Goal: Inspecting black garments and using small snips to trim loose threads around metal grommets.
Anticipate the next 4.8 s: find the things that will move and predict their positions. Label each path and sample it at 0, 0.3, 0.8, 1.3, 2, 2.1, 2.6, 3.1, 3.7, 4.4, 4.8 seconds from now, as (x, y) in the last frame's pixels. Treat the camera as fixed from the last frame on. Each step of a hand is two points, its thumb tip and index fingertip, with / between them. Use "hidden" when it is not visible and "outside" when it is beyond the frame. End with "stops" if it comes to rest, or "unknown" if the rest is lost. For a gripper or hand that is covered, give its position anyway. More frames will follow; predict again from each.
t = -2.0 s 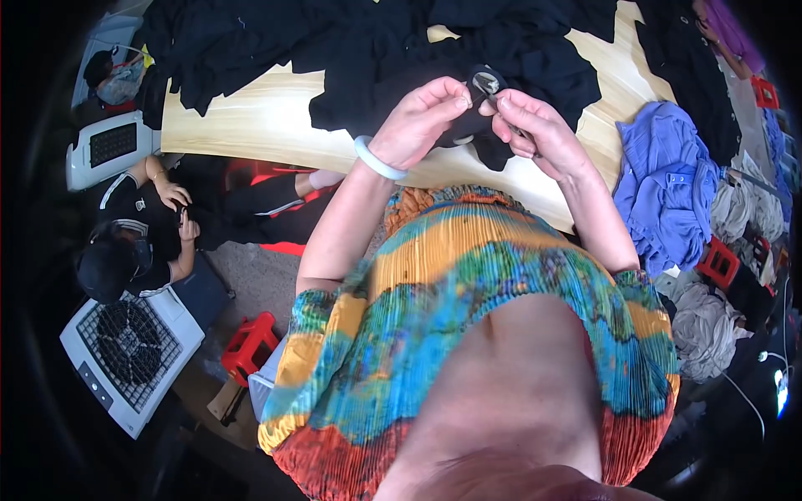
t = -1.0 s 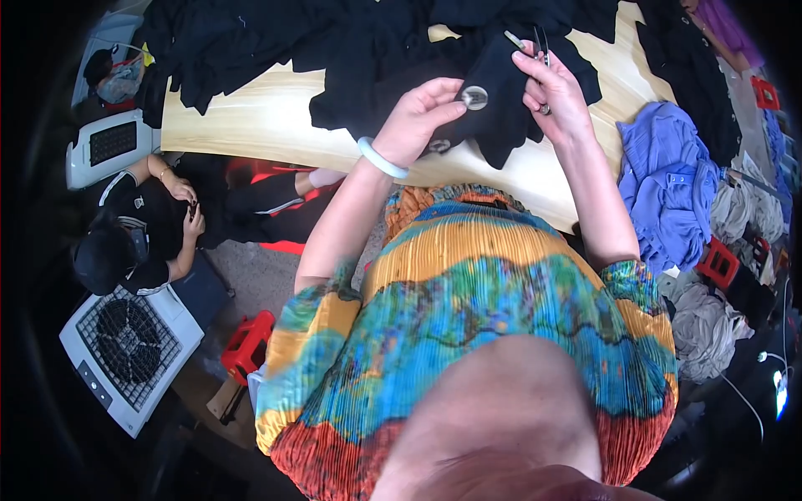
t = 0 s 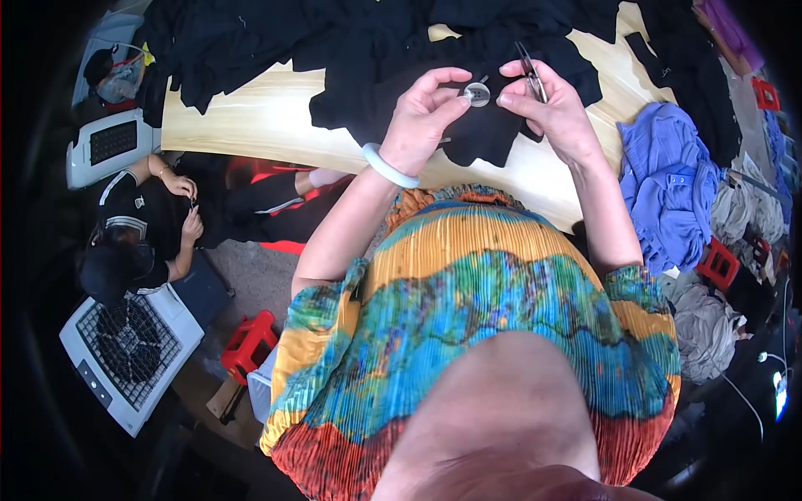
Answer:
small metal thread snips: (533, 75) (520, 70) (541, 78) (510, 93) (514, 85) (511, 99) (500, 104) (504, 107) (504, 86) (483, 112) (532, 74)
black garment with round buttons: (482, 115) (483, 120) (483, 116) (481, 120) (476, 121) (472, 121) (474, 123) (470, 122) (468, 123) (464, 131) (481, 116)
left hand: (468, 102)/(467, 76) (485, 110)/(488, 88) (464, 93)/(467, 72) (468, 96)/(480, 78) (458, 95)/(462, 66) (455, 91)/(459, 63) (458, 99)/(458, 69) (442, 98)/(445, 70) (432, 95)/(443, 71) (447, 105)/(455, 84) (443, 102)/(451, 72)
right hand: (504, 97)/(505, 71) (490, 92)/(489, 64) (531, 89)/(538, 73) (491, 100)/(494, 91) (507, 94)/(515, 80) (502, 107)/(511, 90) (487, 112)/(499, 94) (492, 114)/(502, 100) (494, 98)/(501, 82) (479, 115)/(480, 94) (509, 70)/(519, 42)

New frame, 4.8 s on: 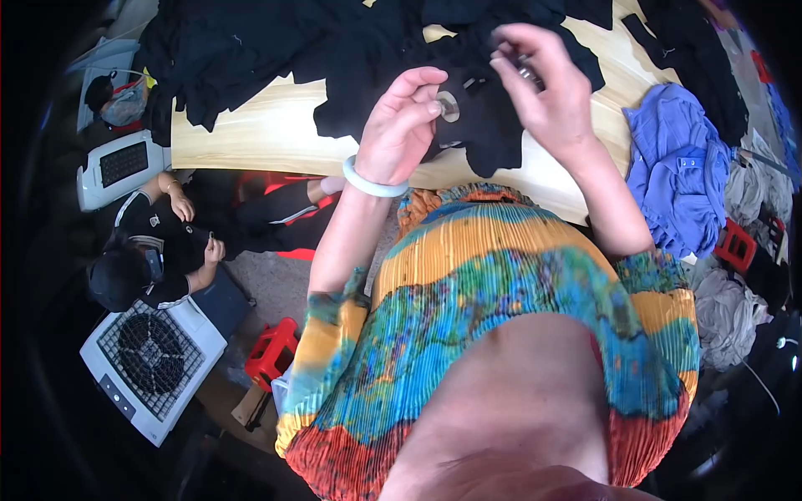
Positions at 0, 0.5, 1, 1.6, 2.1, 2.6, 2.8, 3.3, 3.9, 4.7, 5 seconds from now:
small metal thread snips: (523, 68) (491, 116) (487, 117) (477, 114) (482, 103) (495, 84) (474, 103) (532, 84) (516, 43) (499, 82) (509, 88)
black garment with round buttons: (476, 115) (457, 94) (457, 88) (457, 89) (457, 89) (455, 106) (458, 127) (471, 109) (472, 94) (454, 103) (471, 111)
left hand: (436, 104)/(442, 73) (420, 97)/(416, 60) (430, 105)/(425, 68) (425, 100)/(423, 65) (429, 99)/(427, 66) (414, 100)/(422, 61) (433, 101)/(437, 69) (423, 96)/(426, 65) (433, 75)/(451, 65) (445, 93)/(455, 81) (448, 86)/(467, 85)
right hand: (500, 65)/(505, 36) (478, 126)/(481, 108) (471, 124)/(475, 112) (464, 122)/(466, 109) (471, 104)/(472, 97) (474, 100)/(473, 63) (462, 112)/(459, 86) (503, 81)/(512, 59) (494, 57)/(495, 33) (473, 99)/(489, 53) (483, 95)/(496, 64)

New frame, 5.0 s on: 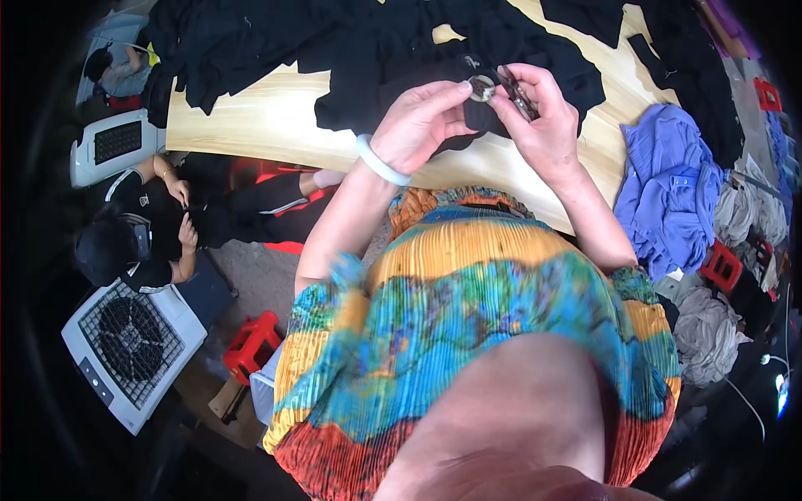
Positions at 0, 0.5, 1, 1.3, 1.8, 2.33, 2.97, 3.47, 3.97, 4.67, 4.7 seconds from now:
small metal thread snips: (518, 94) (544, 73) (509, 111) (509, 111) (501, 108) (529, 58) (519, 106) (544, 85) (510, 115) (504, 112) (509, 108)
black garment with round buttons: (479, 113) (493, 106) (476, 86) (479, 80) (483, 86) (487, 93) (476, 89) (487, 99) (481, 83) stops
right hand: (492, 98)/(507, 70) (517, 74)/(535, 46) (501, 126)/(511, 105) (497, 122)/(506, 103) (490, 119)/(499, 102) (523, 76)/(523, 61) (497, 117)/(505, 78) (518, 86)/(526, 69) (505, 128)/(511, 106) (498, 117)/(502, 103) (499, 115)/(502, 103)

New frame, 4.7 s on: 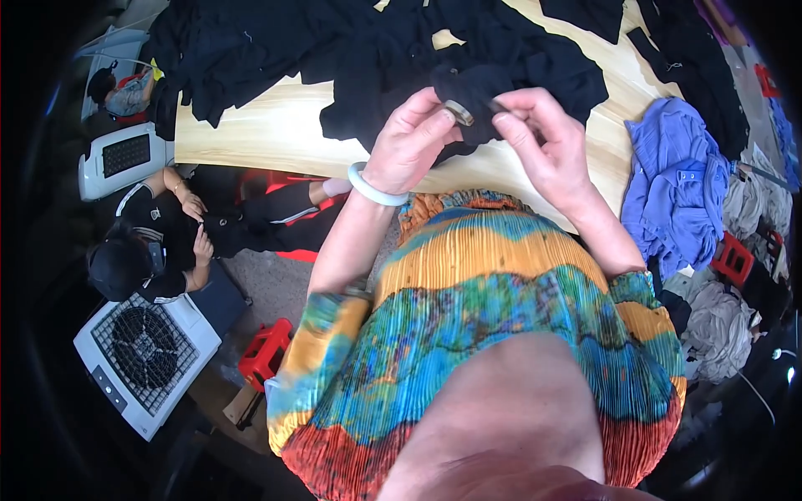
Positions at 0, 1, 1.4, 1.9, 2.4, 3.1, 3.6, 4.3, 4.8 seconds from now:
small metal thread snips: (509, 113) (520, 112) (609, 127) hidden hidden (685, 112) hidden hidden hidden
black garment with round buttons: (476, 93) (493, 105) (487, 96) (537, 153) (558, 131) (370, 17) outside outside outside
left hand: (447, 112)/(465, 89) (459, 91)/(466, 87) (415, 74)/(420, 79) (447, 131)/(456, 107) (483, 152)/(477, 120) outside unknown
right hand: (499, 120)/(502, 108) (486, 134)/(504, 67) (581, 141)/(575, 113) unknown

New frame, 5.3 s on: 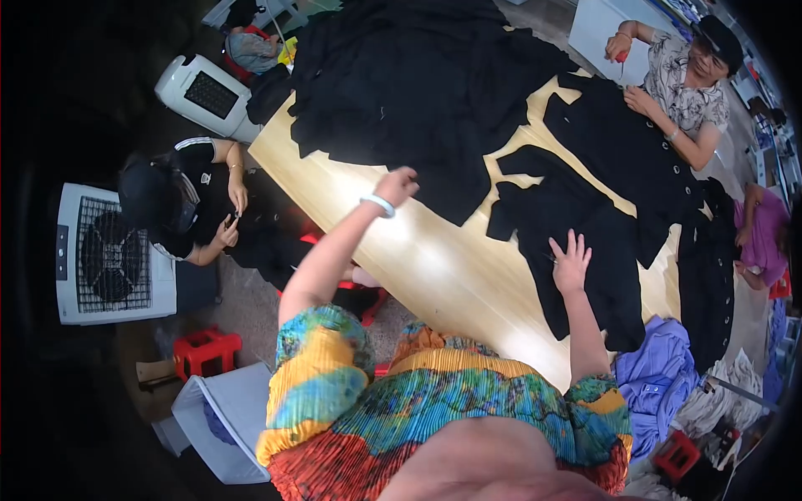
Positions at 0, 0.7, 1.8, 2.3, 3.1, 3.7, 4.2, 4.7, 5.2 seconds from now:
small metal thread snips: hidden (492, 250) hidden (507, 222) (495, 306) (516, 238) (496, 287) (504, 378) (583, 289)
black garment with round buttons: hidden (437, 42) (404, 93) (437, 216) (463, 198) (454, 209) (464, 245) (523, 282) (513, 320)
left hand: (415, 186)/(412, 175) (429, 14)/(424, 0) (327, 82)/(343, 73) (377, 321)/(393, 314) (481, 160)/(495, 149) (434, 196)/(420, 202) (478, 209)/(470, 224) (577, 238)/(581, 232) (488, 312)/(521, 305)
right hand: (561, 259)/(554, 240) (496, 251)/(493, 233) (505, 226)/(507, 217) (491, 211)/(506, 222) (482, 304)/(479, 306) (504, 228)/(493, 228) (485, 294)/(492, 268) (475, 388)/(474, 349) (562, 298)/(553, 256)

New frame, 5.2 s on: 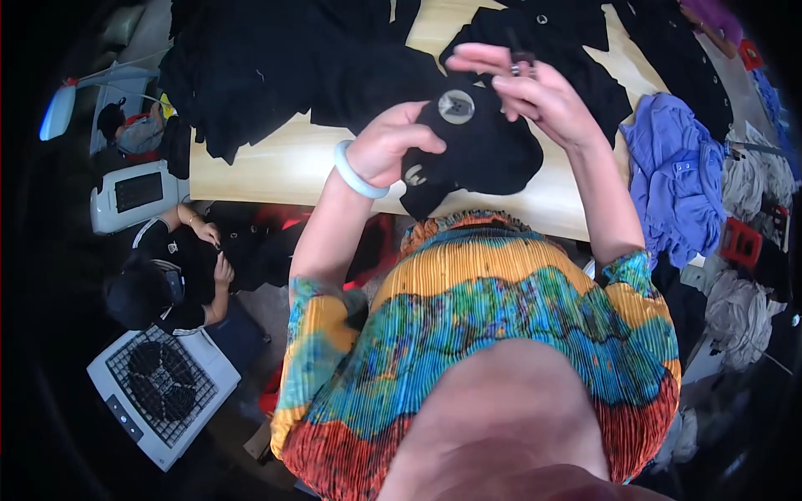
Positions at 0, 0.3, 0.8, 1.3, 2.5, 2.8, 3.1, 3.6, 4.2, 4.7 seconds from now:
small metal thread snips: (519, 63) (496, 57) (527, 47) (503, 55) (503, 84) (491, 80) (484, 93) (467, 129) (470, 144) (467, 156)
black garment with round buttons: (470, 138) (453, 138) (473, 127) (461, 142) (462, 147) (457, 151) (453, 153) (443, 168) (436, 175) (437, 179)
left hand: (436, 145)/(468, 119) (426, 116)/(437, 93) (456, 71)/(440, 48) (451, 94)/(439, 66) (439, 92)/(441, 74) (434, 104)/(440, 76) (425, 106)/(443, 86) (447, 136)/(455, 133) (438, 132)/(446, 134) (450, 144)/(457, 148)
right hand: (501, 82)/(465, 54) (465, 80)/(452, 75) (507, 42)/(501, 41) (478, 52)/(472, 58) (467, 96)/(465, 81) (467, 95)/(466, 88) (464, 97)/(464, 87) (464, 130)/(457, 120) (476, 143)/(477, 146) (470, 152)/(476, 157)

